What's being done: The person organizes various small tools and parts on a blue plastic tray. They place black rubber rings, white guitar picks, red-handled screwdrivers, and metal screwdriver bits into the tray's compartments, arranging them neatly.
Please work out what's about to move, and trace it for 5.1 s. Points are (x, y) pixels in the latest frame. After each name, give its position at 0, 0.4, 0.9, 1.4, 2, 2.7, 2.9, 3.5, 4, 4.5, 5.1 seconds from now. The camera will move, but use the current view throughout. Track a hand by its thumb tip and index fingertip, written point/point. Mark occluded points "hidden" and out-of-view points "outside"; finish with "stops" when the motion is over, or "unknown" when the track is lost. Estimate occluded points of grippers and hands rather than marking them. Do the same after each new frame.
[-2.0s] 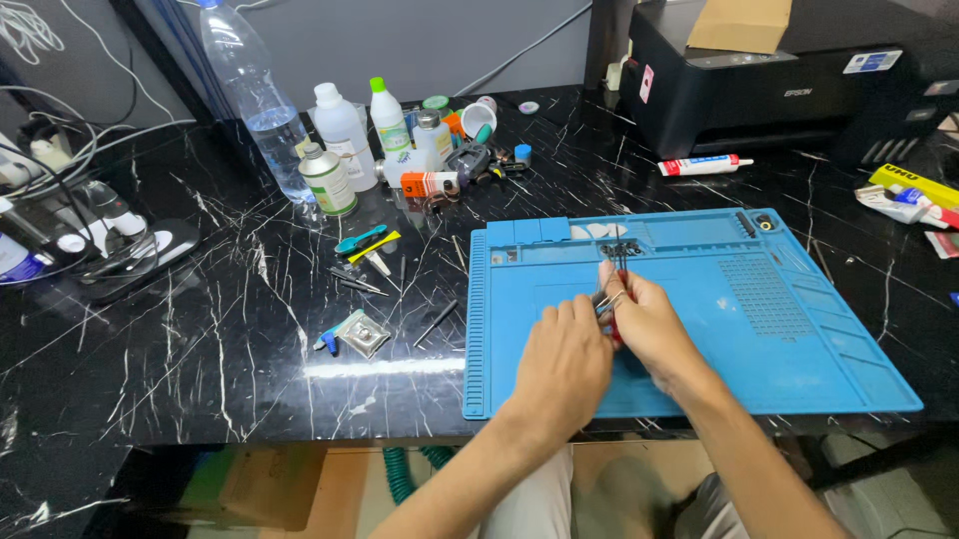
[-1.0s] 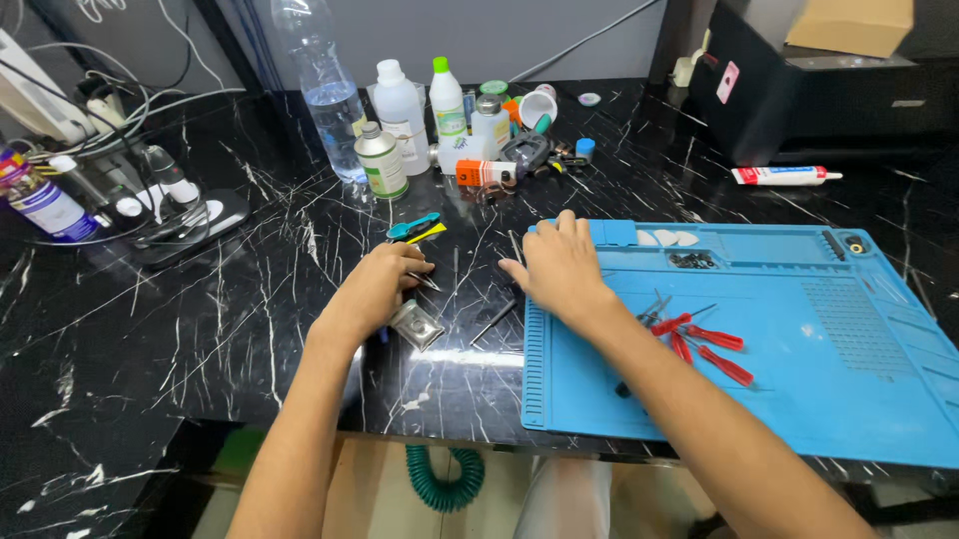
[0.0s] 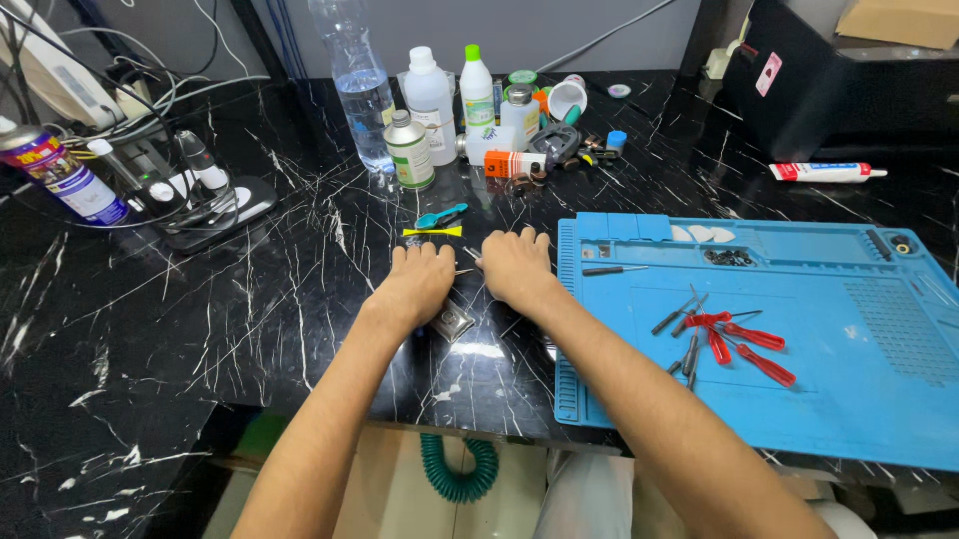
small plastic bag of bits: (453, 319) (453, 319) (453, 319) (453, 319) (453, 319) (445, 316) (438, 314) (445, 309) (490, 289) (646, 331) (624, 334)
teal-handled flat blade: hidden hidden hidden hidden hidden hidden hidden (460, 304) (513, 284) hidden hidden
slim black screwdriver: (524, 316) (524, 316) (524, 316) (524, 316) (524, 316) (506, 318) (498, 275) (496, 274) (576, 278) hidden hidden
thin metal rod: (472, 255) (481, 261) (494, 270) (494, 270) (494, 270) (494, 270) (486, 269) (491, 271) (572, 275) hidden hidden
black precision screwdriver: (607, 271) (607, 271) (607, 271) (604, 273) (675, 300) (677, 298) (677, 298) (677, 298) hidden hidden hidden
thick black screwdriver: hidden hidden (500, 396) (533, 396) (659, 325) (645, 308) stops
bunch of metal screwdriver bits: (458, 271) (526, 252) (671, 314) (681, 314) (694, 315) (694, 315) (694, 315) (694, 315) hidden hidden hidden
left hand: (439, 298)/(444, 268) (493, 313)/(514, 270) (640, 366)/(658, 309) (562, 407)/(550, 380) (659, 336)/(653, 331) (464, 332)/(400, 309) (471, 326)/(408, 311) (449, 348)/(433, 305) (502, 329)/(488, 288) (642, 382)/(634, 313) (459, 343)/(469, 307)
right hand: (481, 271)/(500, 265) (561, 258)/(571, 264) (676, 304)/(674, 298) (606, 290)/(599, 275) (691, 303)/(686, 295) (525, 319)/(529, 315) (518, 286)/(523, 281) (507, 287)/(511, 283) (600, 295)/(597, 296) (677, 319)/(681, 315) (523, 350)/(517, 341)

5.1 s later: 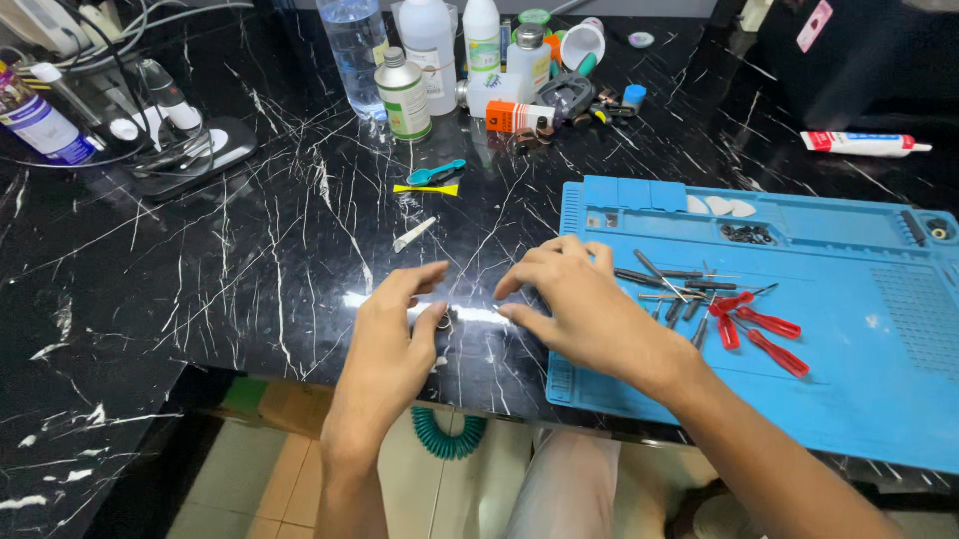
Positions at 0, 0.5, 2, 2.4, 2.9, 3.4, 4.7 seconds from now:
small plastic bag of bits: (620, 311) (595, 316) stops
yellow pry tool: (426, 189) (426, 189) (417, 190) (439, 203) (449, 256) (633, 261) (535, 280)
teal spoon-shaped pry tool: (436, 172) (436, 172) (436, 172) (428, 174) (463, 196) (673, 253) (601, 265)
left hand: (440, 311)/(454, 272) (446, 328)/(445, 325) (449, 226)/(462, 199) (437, 240)/(456, 216) (441, 270)/(448, 263) (604, 315)/(624, 252) (622, 307)/(656, 263)
right hand: (510, 321)/(505, 311) (447, 264)/(433, 233) (548, 230)/(546, 213) (465, 193)/(448, 160) (486, 197)/(487, 196) (704, 266)/(696, 266) (808, 351)/(804, 329)

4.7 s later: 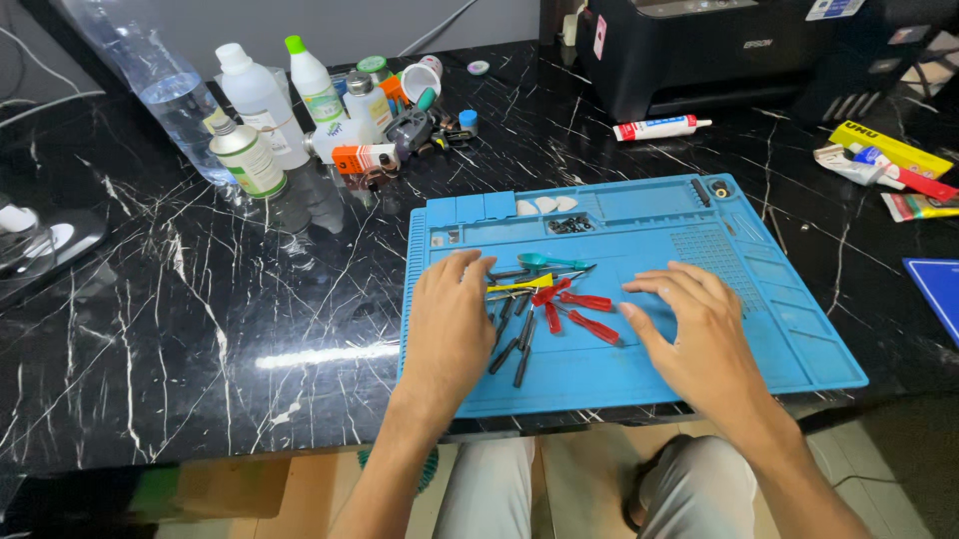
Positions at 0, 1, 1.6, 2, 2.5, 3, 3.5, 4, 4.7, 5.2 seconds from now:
blue silicone work tray: (614, 295) (588, 301) (494, 316) (488, 310) stops
small plastic bag of bits: (423, 334) (423, 334) (423, 334) (423, 334) (326, 345) (301, 352) (317, 348) (482, 360) (545, 349) (545, 349)
teal-handled flat blade: hidden hidden hidden hidden (360, 332) (350, 348) (370, 324) (535, 278) (549, 292) (548, 294)
stained metal blade: hidden hidden hidden hidden hidden (353, 359) (443, 324) (535, 288) (550, 302) (549, 301)
left hand: (471, 315)/(493, 267) (387, 376)/(382, 306) (298, 356)/(296, 317) (334, 356)/(337, 321) (343, 360)/(329, 327) (300, 364)/(285, 337) (318, 358)/(306, 335) (480, 358)/(482, 343) (484, 339)/(472, 308) (456, 347)/(456, 312)
right hand: (630, 319)/(629, 299) (706, 299)/(757, 277) (625, 343)/(663, 292) (529, 357)/(525, 323) (390, 343)/(381, 328) (370, 353)/(373, 342) (396, 320)/(401, 316) (559, 300)/(561, 294) (571, 307)/(574, 300) (572, 309)/(573, 302)

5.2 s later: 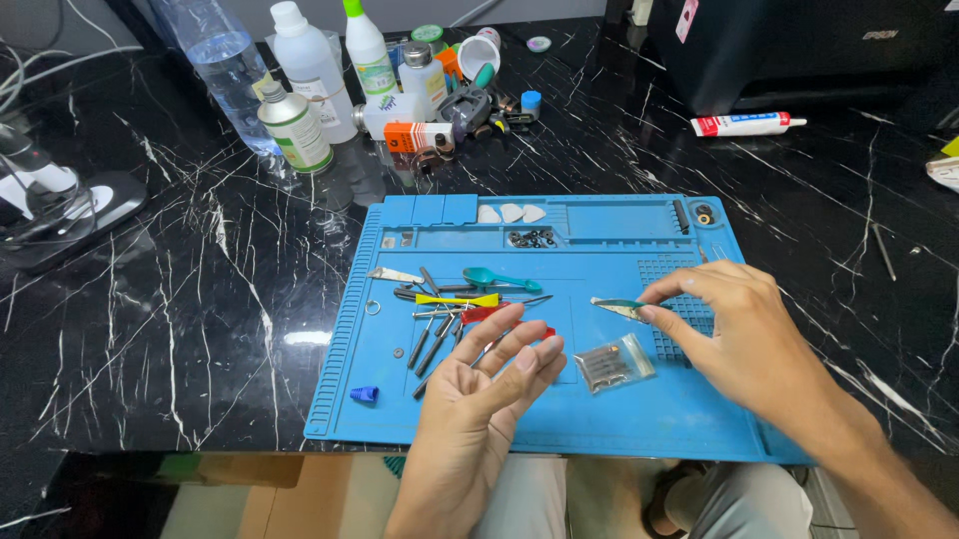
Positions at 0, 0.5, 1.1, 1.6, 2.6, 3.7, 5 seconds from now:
teal spoon-shaped pry tool: (501, 279) (501, 279) (501, 279) (501, 279) (501, 279) (495, 278) (510, 210)
teal-handled flat blade: (620, 304) (636, 312) (632, 200) (565, 294) (556, 251) (502, 211) (502, 211)
left hand: (530, 362)/(522, 317) (567, 342)/(526, 312) (518, 266)/(533, 242) (448, 267)/(460, 242) (408, 240)/(412, 223) (414, 247)/(423, 232) (366, 244)/(378, 228)
right hand: (646, 322)/(646, 314) (660, 331)/(661, 321) (653, 226)/(646, 213) (593, 307)/(590, 300) (592, 278)/(589, 266) (525, 286)/(524, 285) (407, 278)/(412, 275)

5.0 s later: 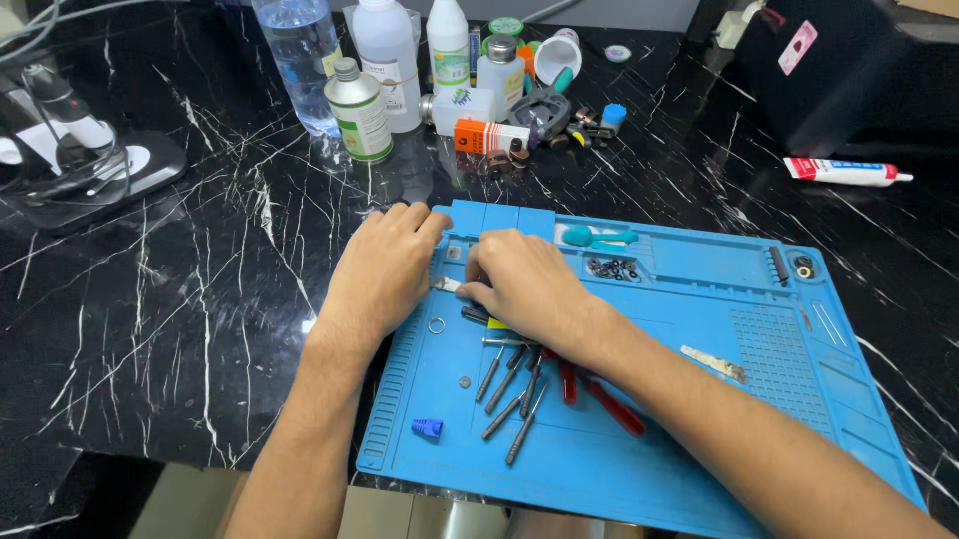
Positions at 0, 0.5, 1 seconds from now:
flat silver blade: (450, 284) (493, 242) (602, 223)
left hand: (426, 251)/(441, 236) (430, 245)/(465, 218) (460, 263)/(497, 238)
right hand: (472, 297)/(476, 294) (519, 253)/(519, 251) (622, 235)/(620, 231)

